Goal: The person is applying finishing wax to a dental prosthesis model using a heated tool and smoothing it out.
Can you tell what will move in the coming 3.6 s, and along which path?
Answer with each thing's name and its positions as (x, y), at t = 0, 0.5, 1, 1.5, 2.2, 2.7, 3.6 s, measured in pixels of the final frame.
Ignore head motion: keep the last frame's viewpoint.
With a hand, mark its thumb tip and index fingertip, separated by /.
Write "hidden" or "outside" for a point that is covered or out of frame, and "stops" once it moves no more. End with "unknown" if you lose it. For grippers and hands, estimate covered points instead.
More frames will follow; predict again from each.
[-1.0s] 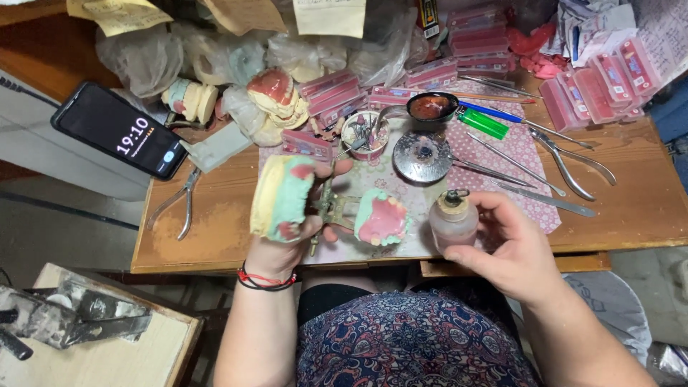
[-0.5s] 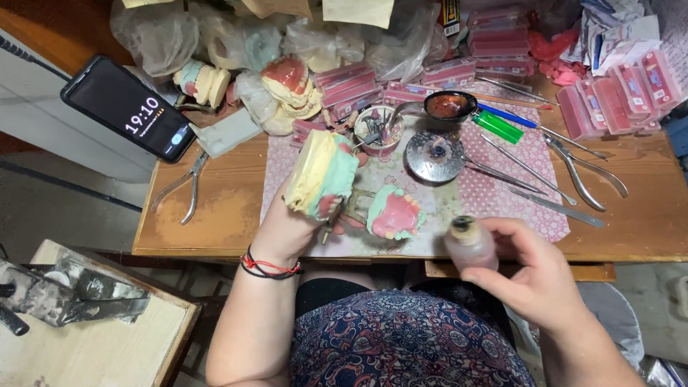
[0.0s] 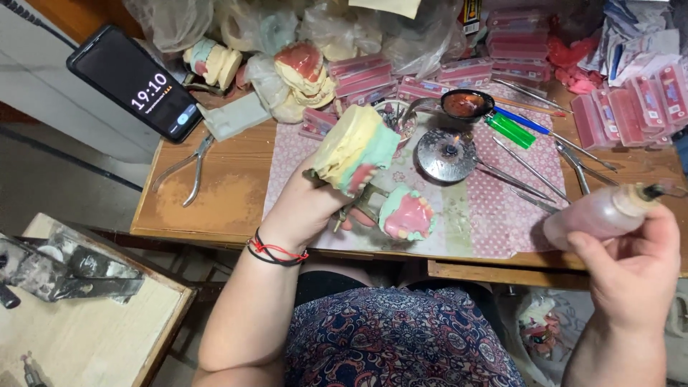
dental articulator with plaster models: (368, 185) (391, 172) (380, 177) (373, 196) (365, 213) (370, 203) (381, 206)
translucent plastic torch bottle: (600, 214) (464, 237) (613, 200) (664, 193) stops
left hand: (373, 179)/(363, 132) (404, 171)/(409, 128) (384, 173)/(387, 124) (364, 203)/(375, 140) (365, 155)/(409, 154) (387, 220)/(347, 200) (358, 194)/(377, 156)
right hand: (574, 237)/(629, 204) (459, 263)/(472, 214) (587, 223)/(642, 193) (662, 203)/(652, 189) unknown

